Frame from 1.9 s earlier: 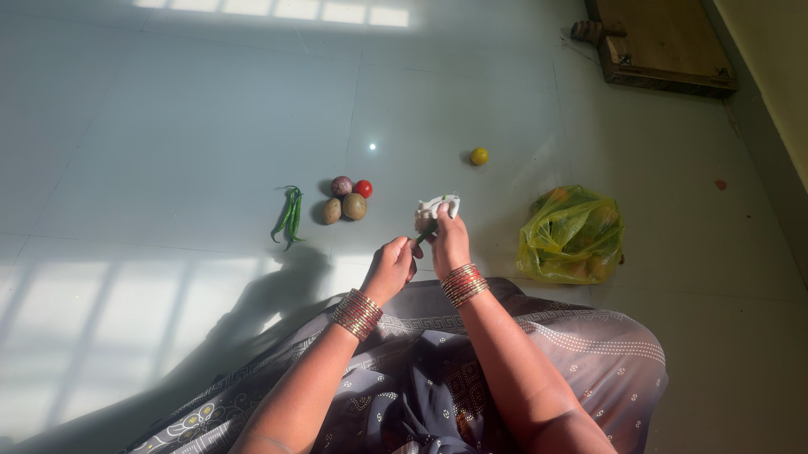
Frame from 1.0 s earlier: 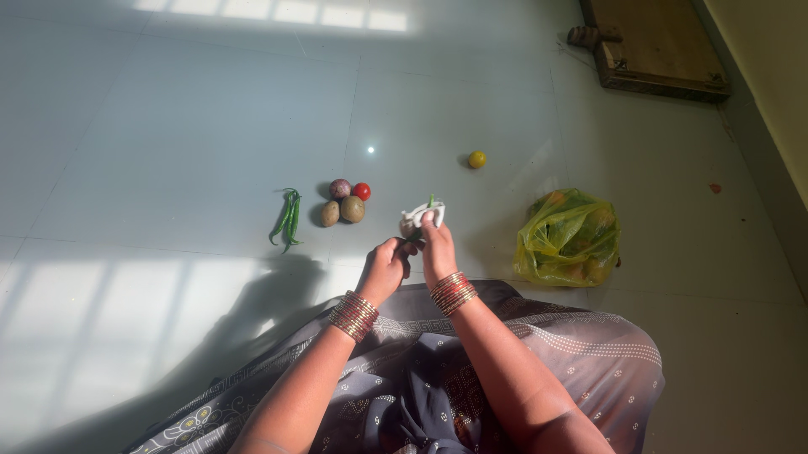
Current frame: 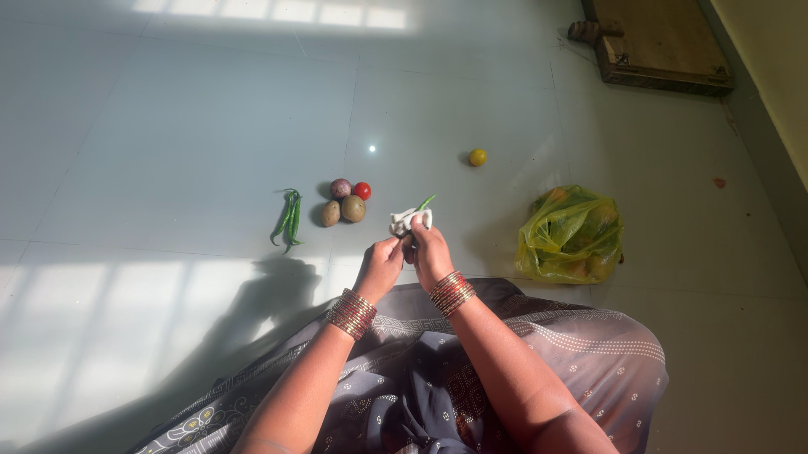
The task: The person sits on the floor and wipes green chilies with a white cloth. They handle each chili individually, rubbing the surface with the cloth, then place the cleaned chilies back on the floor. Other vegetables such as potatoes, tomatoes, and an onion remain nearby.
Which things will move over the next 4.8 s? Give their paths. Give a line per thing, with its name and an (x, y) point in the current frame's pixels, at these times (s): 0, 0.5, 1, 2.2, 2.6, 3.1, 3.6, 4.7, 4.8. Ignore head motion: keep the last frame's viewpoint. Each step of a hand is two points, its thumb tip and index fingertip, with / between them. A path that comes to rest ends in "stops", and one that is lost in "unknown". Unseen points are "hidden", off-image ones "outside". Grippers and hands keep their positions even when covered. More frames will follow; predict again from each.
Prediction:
white cloth: (410, 221) (413, 221) (435, 214) (422, 206) (424, 209) (424, 221) (419, 219) (447, 213) (440, 215)
green chili: (415, 216) (419, 217) (424, 229) (434, 194) (432, 198) (439, 210) (428, 206) (438, 235) (432, 233)
left hand: (405, 241)/(408, 256) (407, 240)/(410, 248) (416, 242)/(413, 254) (406, 215)/(419, 230) (415, 210)/(426, 234) (418, 239)/(427, 251) (402, 239)/(415, 247) (427, 252)/(425, 261) (421, 246)/(421, 254)
right hand: (419, 215)/(408, 231) (420, 218)/(406, 226) (441, 210)/(424, 217) (429, 204)/(418, 220) (429, 208)/(419, 224) (436, 217)/(419, 220) (422, 216)/(411, 223) (452, 205)/(441, 212) (445, 208)/(433, 216)

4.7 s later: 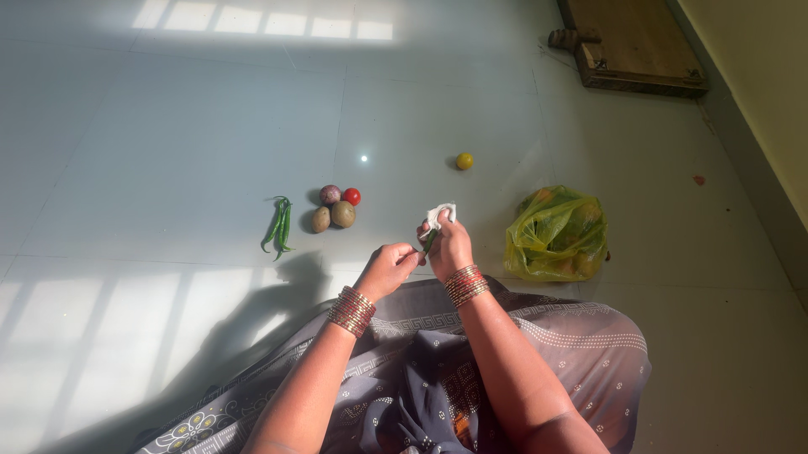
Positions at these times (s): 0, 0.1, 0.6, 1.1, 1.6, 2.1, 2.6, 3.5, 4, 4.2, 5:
white cloth: (439, 216) (433, 218) (443, 214) (413, 222) (419, 221) (435, 214) (429, 215) (431, 216) (433, 215) (432, 216) (457, 214)
green chili: (432, 237) (426, 235) (431, 233) (427, 215) (428, 218) (433, 222) (431, 217) (428, 226) (427, 230) (427, 230) (432, 240)
left hand: (420, 254)/(419, 263) (415, 249)/(415, 256) (419, 249)/(417, 257) (405, 239)/(408, 253) (403, 237)/(406, 252) (409, 240)/(417, 257) (409, 239)/(413, 256) (410, 240)/(408, 247) (407, 250)/(414, 259) (408, 251)/(413, 259) (414, 254)/(412, 269)
right hand: (445, 208)/(434, 215) (438, 211)/(426, 219) (446, 207)/(434, 213) (423, 216)/(409, 221) (426, 216)/(414, 220) (444, 207)/(430, 213) (436, 210)/(422, 215) (438, 211)/(424, 215) (441, 210)/(426, 215) (439, 212)/(424, 216) (469, 208)/(457, 208)

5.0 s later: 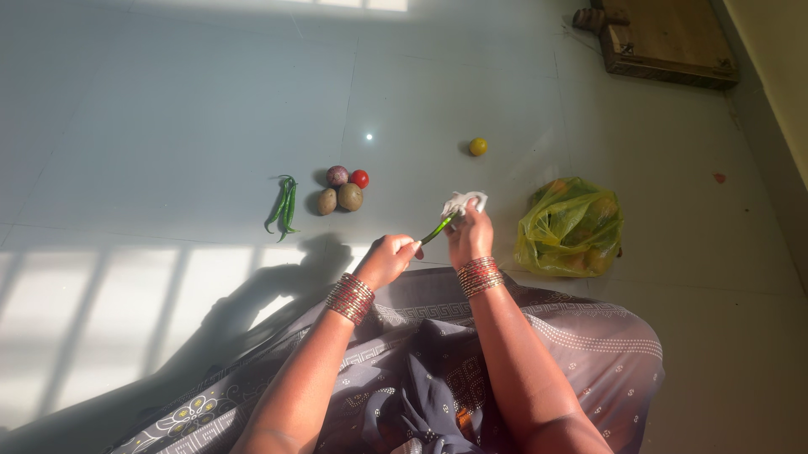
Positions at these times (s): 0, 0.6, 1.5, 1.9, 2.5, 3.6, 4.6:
white cloth: (463, 204) (438, 247) (433, 246) (436, 242) (599, 189) (545, 214) (610, 189)
green chili: (438, 230) (302, 195) (271, 211) stops
left hand: (418, 244)/(416, 259) (300, 224)/(306, 222) (269, 245)/(269, 227) (272, 230)/(266, 224) (368, 257)/(367, 251) (357, 265)/(349, 264) (335, 298)/(335, 295)
right hand: (475, 198)/(463, 197) (436, 253)/(436, 252) (434, 255)/(432, 252) (433, 247)/(432, 250) (590, 199)/(587, 196) (541, 221)/(546, 218) (606, 195)/(594, 191)

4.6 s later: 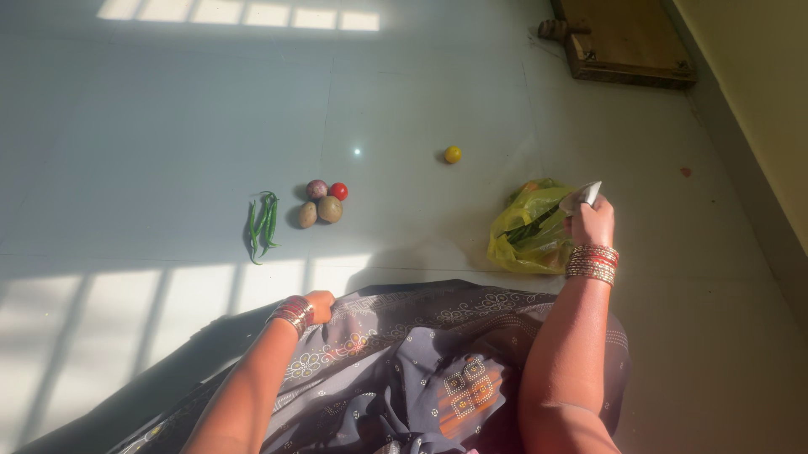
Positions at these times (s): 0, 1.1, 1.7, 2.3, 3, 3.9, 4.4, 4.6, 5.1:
white cloth: (586, 195) (413, 226) (408, 225) (423, 225) (420, 226) (406, 232) stops
green chili: hidden (373, 204) (404, 209) (419, 231) (416, 230) (410, 222) stops
left hand: (326, 317)/(327, 314) (367, 227)/(382, 227) (390, 235)/(389, 237) (409, 251)/(415, 262) (403, 246)/(405, 251) (397, 248)/(404, 259) stops
right hand: (583, 202)/(571, 198) (404, 230)/(391, 229) (413, 227)/(390, 225) (430, 215)/(410, 227) (423, 221)/(406, 227) (408, 227)/(392, 235) stops

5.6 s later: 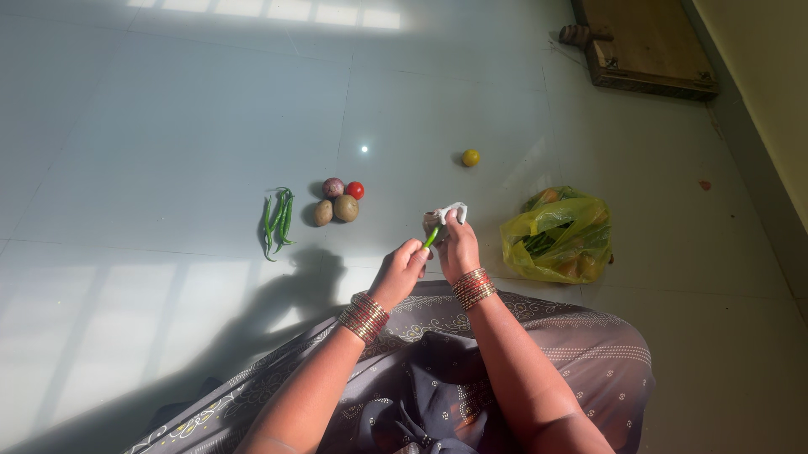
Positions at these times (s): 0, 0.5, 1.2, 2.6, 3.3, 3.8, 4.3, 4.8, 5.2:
white cloth: (448, 214) (440, 216) (440, 213) (435, 218) (439, 216) (417, 225) (439, 220) (448, 213) (420, 224)
green chili: (433, 235) (428, 231) (429, 232) (427, 233) (432, 228) (430, 213) (434, 225) (435, 230) (424, 218)
left hand: (426, 250)/(426, 259) (419, 244)/(424, 260) (417, 244)/(423, 258) (416, 246)/(419, 262) (417, 245)/(420, 262) (406, 239)/(412, 255) (414, 243)/(418, 256) (418, 247)/(421, 260) (407, 242)/(412, 259)
right hand: (453, 211)/(438, 214) (446, 213)/(429, 214) (447, 211)/(430, 213) (441, 214)/(423, 221) (447, 214)/(432, 219) (419, 222)/(405, 232) (444, 216)/(428, 220) (453, 210)/(439, 214) (421, 222)/(410, 231)

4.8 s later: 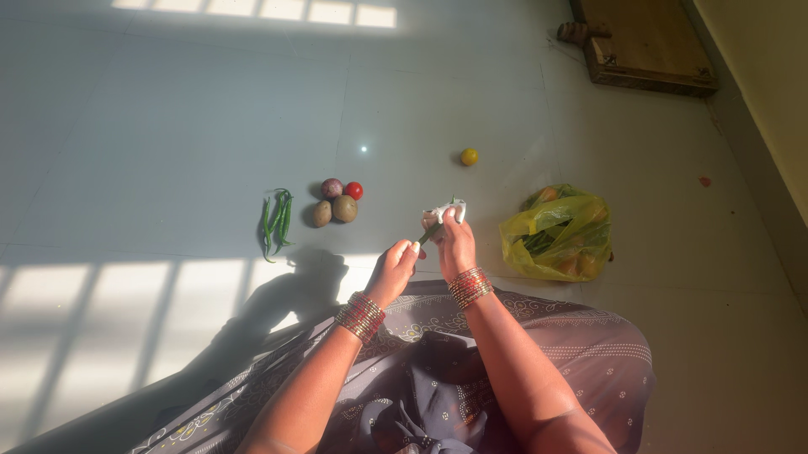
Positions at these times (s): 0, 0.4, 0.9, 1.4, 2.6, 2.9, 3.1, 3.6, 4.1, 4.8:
white cloth: (446, 212) (418, 224) (431, 221) (449, 214) (429, 222) (441, 219) (419, 225) (441, 218) stops
green chili: (433, 230) (422, 217) (425, 232) (437, 233) (425, 231) (430, 233) (423, 221) (430, 232) stops
right hand: (450, 209)/(437, 213) (418, 221)/(408, 231) (437, 217)/(423, 223) (456, 208)/(444, 210) (438, 218)/(422, 227) (449, 214)/(435, 218) (424, 220)/(412, 231) (448, 213)/(437, 217) stops

